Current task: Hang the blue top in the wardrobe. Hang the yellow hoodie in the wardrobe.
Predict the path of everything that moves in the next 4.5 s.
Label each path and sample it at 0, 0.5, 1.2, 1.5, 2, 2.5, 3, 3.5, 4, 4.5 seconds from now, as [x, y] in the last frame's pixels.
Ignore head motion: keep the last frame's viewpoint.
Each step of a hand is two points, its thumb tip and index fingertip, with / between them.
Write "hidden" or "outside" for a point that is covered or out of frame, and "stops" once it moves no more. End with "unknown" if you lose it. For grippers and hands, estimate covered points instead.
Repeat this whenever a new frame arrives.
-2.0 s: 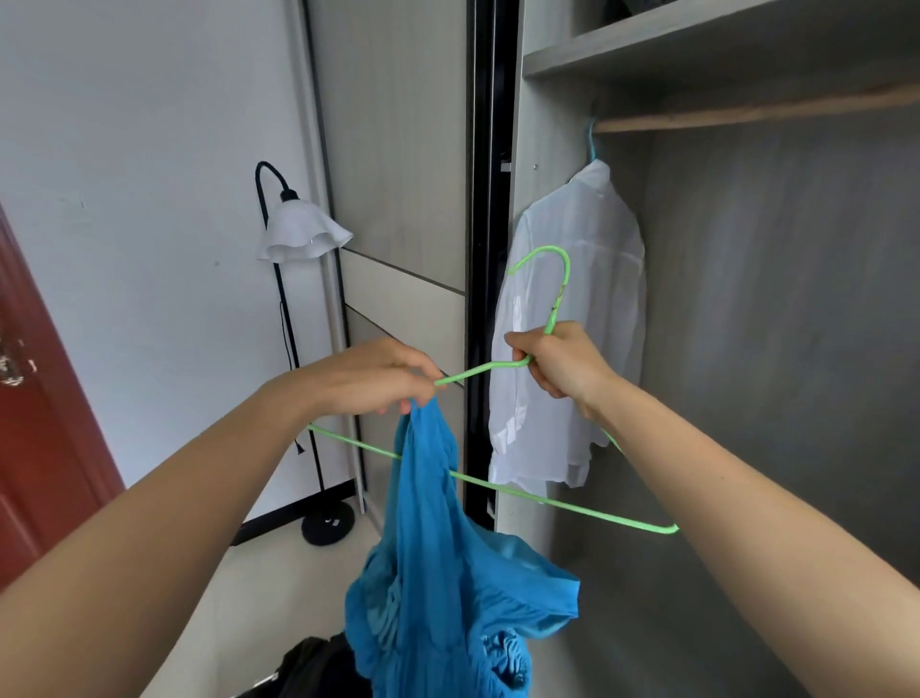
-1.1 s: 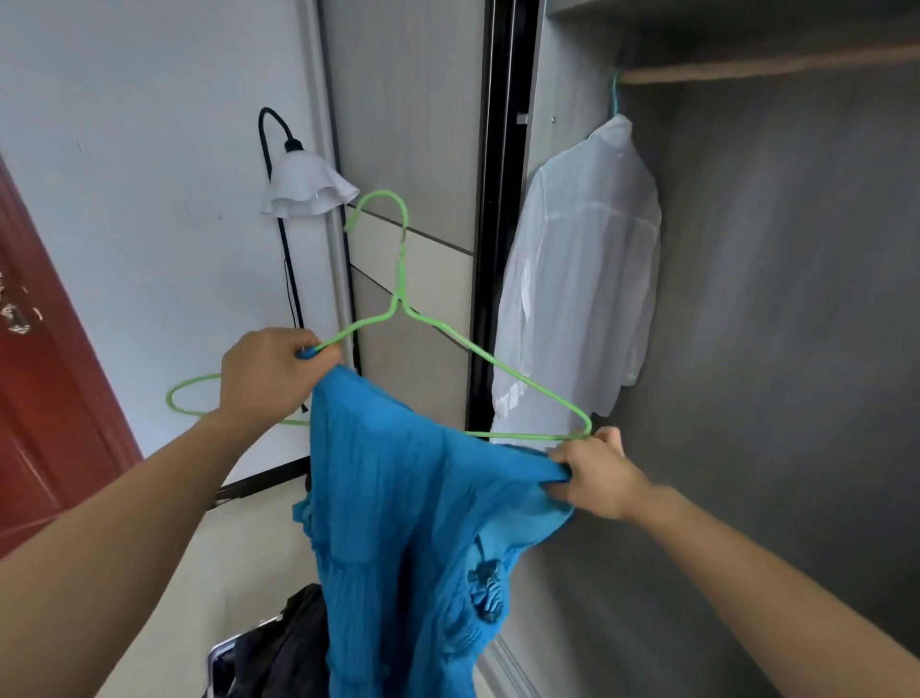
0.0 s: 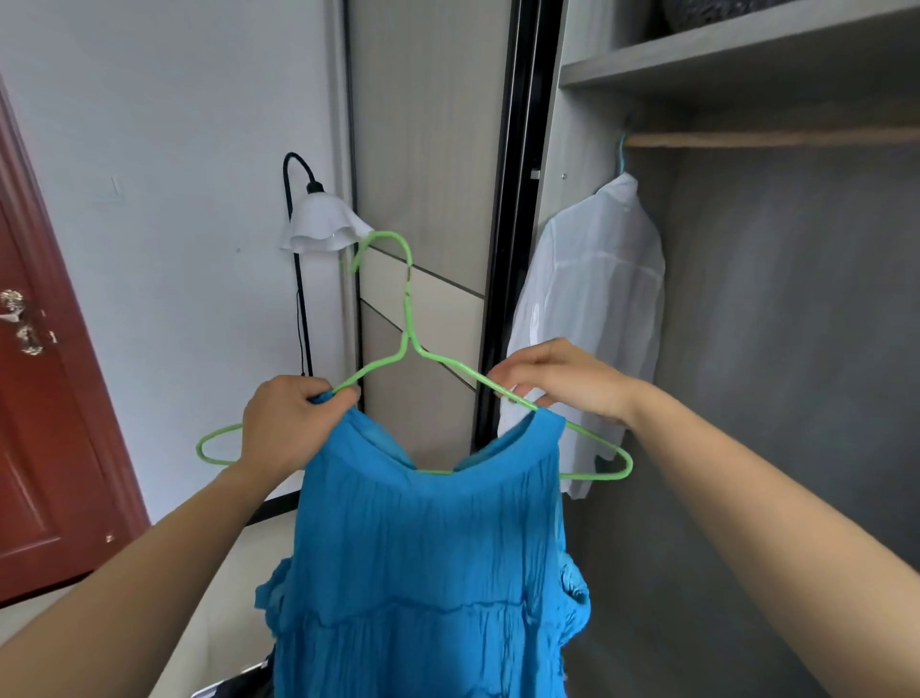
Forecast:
blue sleeveless top: [424, 576] [433, 582] [708, 412] [730, 341] [704, 281] [653, 278] [636, 305] [539, 415] stops
green wire hanger: [411, 381] [471, 364] [689, 278] [720, 206] [674, 206] [631, 206] [617, 209] stops
left hand: [353, 390]/[313, 419] [370, 395]/[328, 422] [638, 327]/[643, 323] [702, 239]/[723, 239] [647, 250]/[658, 261] [555, 248]/[565, 251] [536, 285]/[535, 265] [382, 478]/[386, 460] outside outside
right hand: [499, 383]/[491, 391] [535, 373]/[552, 400] [743, 287]/[721, 291] [759, 202]/[733, 207] [652, 219]/[658, 217] [590, 213]/[594, 225] [586, 263]/[593, 250] [440, 470]/[453, 444] outside/[339, 695] outside

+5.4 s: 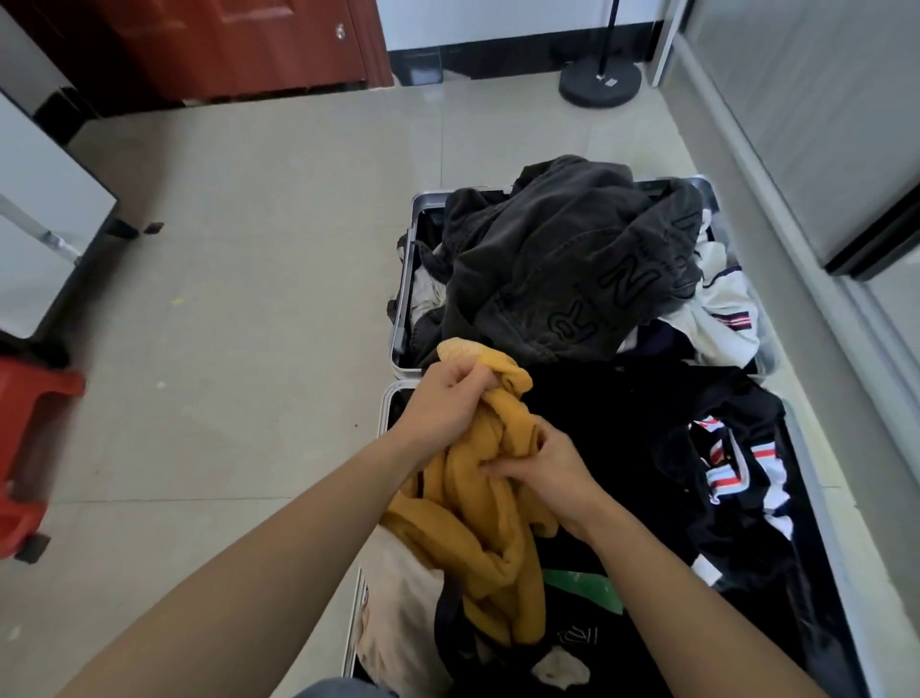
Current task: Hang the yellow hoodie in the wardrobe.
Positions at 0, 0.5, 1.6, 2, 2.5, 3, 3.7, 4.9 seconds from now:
yellow hoodie: [474, 496] [581, 393] hidden hidden hidden hidden hidden hidden
left hand: [493, 373]/[496, 399] [504, 406]/[504, 404] unknown
right hand: [474, 463]/[499, 416] [646, 309]/[662, 288] unknown

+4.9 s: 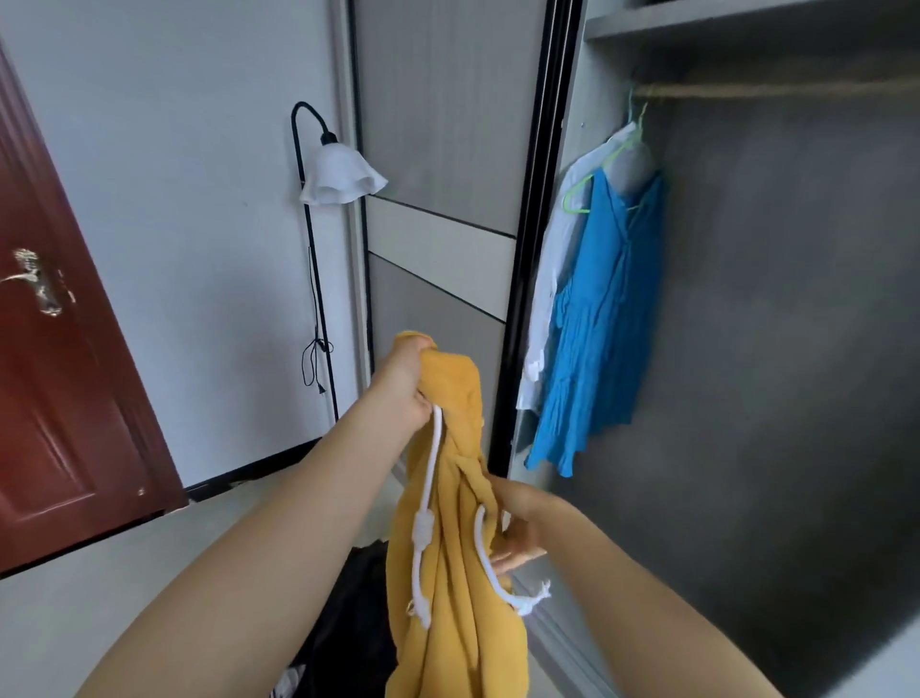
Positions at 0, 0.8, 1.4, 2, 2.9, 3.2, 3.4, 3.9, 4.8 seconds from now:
yellow hoodie: [453, 540] [537, 447] [713, 370] [720, 357] [673, 362] [635, 392] [602, 406] [503, 428] [503, 443]
lime green wire hanger: hidden outside outside outside [863, 181] [755, 256] [703, 238] [581, 292] [530, 356]
left hand: [433, 347]/[431, 353] [546, 300]/[546, 299] [730, 232]/[704, 242] [733, 247]/[716, 253] [662, 276]/[662, 276] [622, 284]/[601, 292] [589, 299]/[584, 300] [489, 297]/[487, 299] [389, 358]/[373, 342]
right hand: [462, 481]/[464, 527] [623, 334]/[623, 340] [866, 199]/[868, 197] outside [843, 148]/[846, 176] [752, 216]/[748, 236] [711, 224]/[718, 235] [587, 297]/[587, 316] [517, 352]/[544, 377]

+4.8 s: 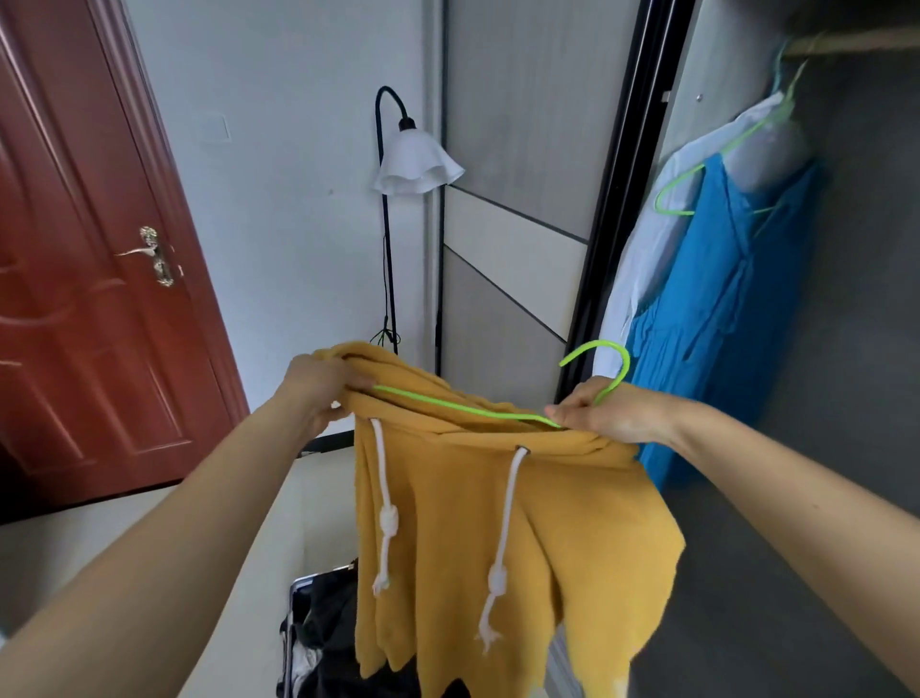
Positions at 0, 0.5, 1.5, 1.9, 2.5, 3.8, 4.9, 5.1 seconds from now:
yellow hoodie: [496, 518] [540, 529] [479, 506] [455, 489] [471, 560] [808, 491] [813, 240] [799, 241]
lime green wire hanger: [539, 417] [551, 408] [540, 352] [415, 326] [481, 359] [826, 305] outside [895, 85]
left hand: [376, 385]/[366, 362] [482, 333]/[485, 350] [449, 375]/[443, 383] [323, 372]/[306, 397] [372, 378]/[372, 390] [730, 357]/[744, 349] [829, 131]/[808, 156] [788, 149]/[775, 173]
right hand: [537, 401]/[570, 440] [525, 400]/[548, 430] [651, 402]/[645, 386] [615, 331]/[601, 358] [466, 378]/[490, 395] [816, 310]/[831, 336] [866, 79]/[886, 80] [851, 101]/[857, 98]

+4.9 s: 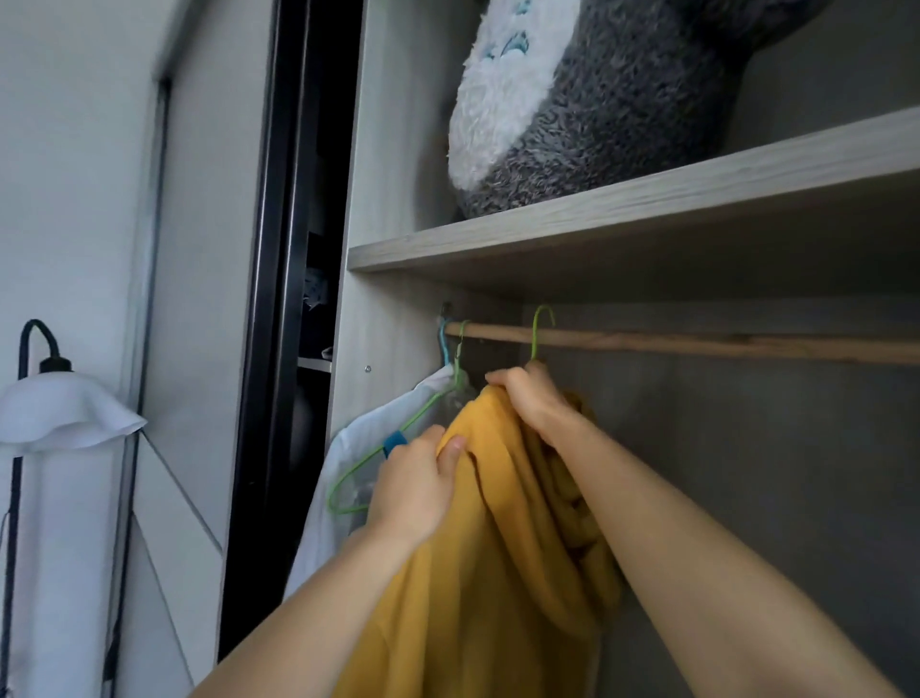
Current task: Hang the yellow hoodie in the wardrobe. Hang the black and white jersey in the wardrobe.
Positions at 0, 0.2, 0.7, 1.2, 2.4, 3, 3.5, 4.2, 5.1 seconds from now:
yellow hoodie: [482, 561] [474, 542] [425, 514] [413, 533] outside stops
lime green wire hanger: [533, 363] [507, 385] [462, 379] [461, 387] hidden hidden hidden hidden [459, 386]
left hand: [459, 429]/[454, 451] [437, 440]/[436, 463] [389, 425]/[393, 444] [347, 485]/[353, 446] unknown
right hand: [489, 373]/[513, 370] [492, 386]/[502, 380] [442, 406]/[455, 370] [448, 423]/[454, 384] unknown

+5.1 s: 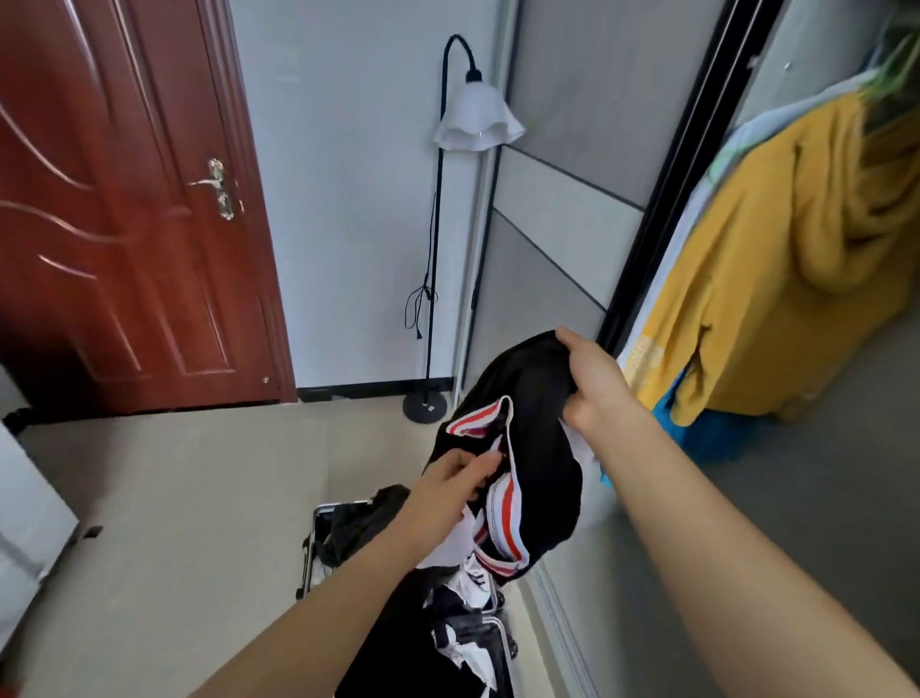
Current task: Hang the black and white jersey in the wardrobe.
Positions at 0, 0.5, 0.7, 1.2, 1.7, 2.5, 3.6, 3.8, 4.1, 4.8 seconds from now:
black and white jersey: [510, 461] [492, 422] [467, 451] [434, 488] [495, 479] [582, 539] [811, 377] [801, 366] [822, 380] [726, 400]
left hand: [498, 452]/[487, 476] [440, 294]/[446, 293] [486, 302]/[496, 300] [458, 333]/[468, 327] [458, 320]/[404, 353] [508, 348]/[513, 347] outside outside outside [804, 193]/[803, 206]
right hand: [552, 334]/[539, 343] [586, 345]/[595, 346] [537, 394]/[534, 355] [444, 426]/[469, 418] [546, 309]/[527, 304] [742, 369]/[746, 385] outside outside outside outside

